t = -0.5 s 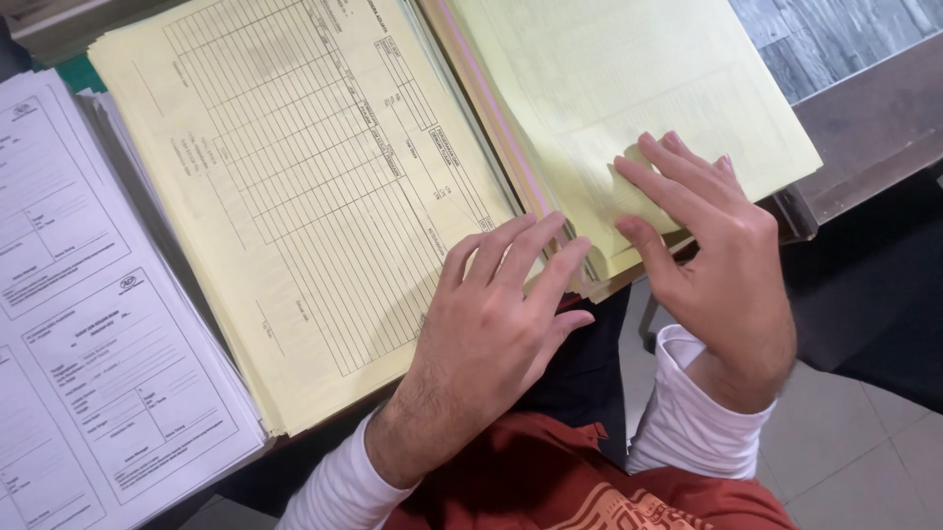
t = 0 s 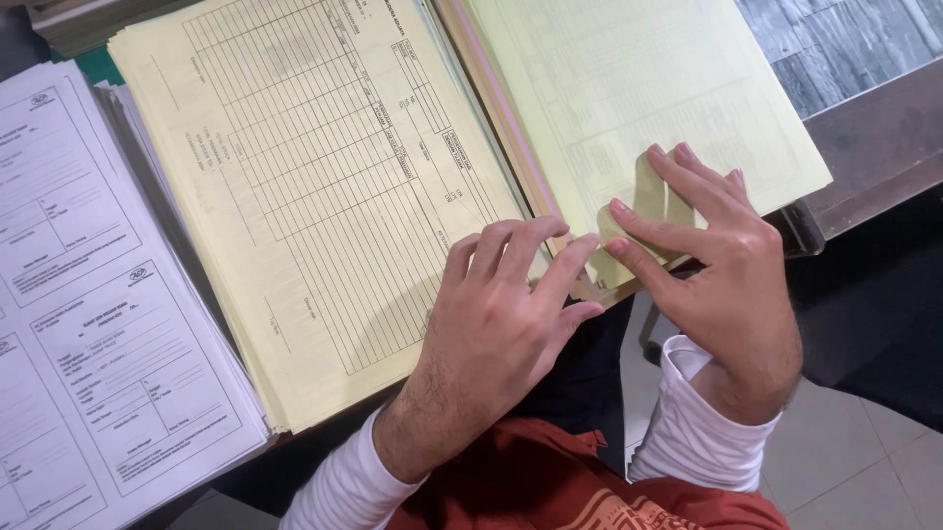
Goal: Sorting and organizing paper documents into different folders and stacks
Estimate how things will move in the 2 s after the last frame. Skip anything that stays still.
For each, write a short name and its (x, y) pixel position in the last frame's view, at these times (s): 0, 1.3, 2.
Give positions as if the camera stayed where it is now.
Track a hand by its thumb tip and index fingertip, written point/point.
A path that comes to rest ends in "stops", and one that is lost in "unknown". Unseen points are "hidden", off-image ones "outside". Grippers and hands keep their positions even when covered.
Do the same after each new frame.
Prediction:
yellow printed form sheet: (637, 106) (465, 144) (272, 257)
left hand: (598, 305)/(587, 239) (338, 396)/(186, 321) (225, 358)/(143, 294)
right hand: (610, 243)/(608, 214) (575, 203)/(588, 127) (515, 362)/(592, 224)

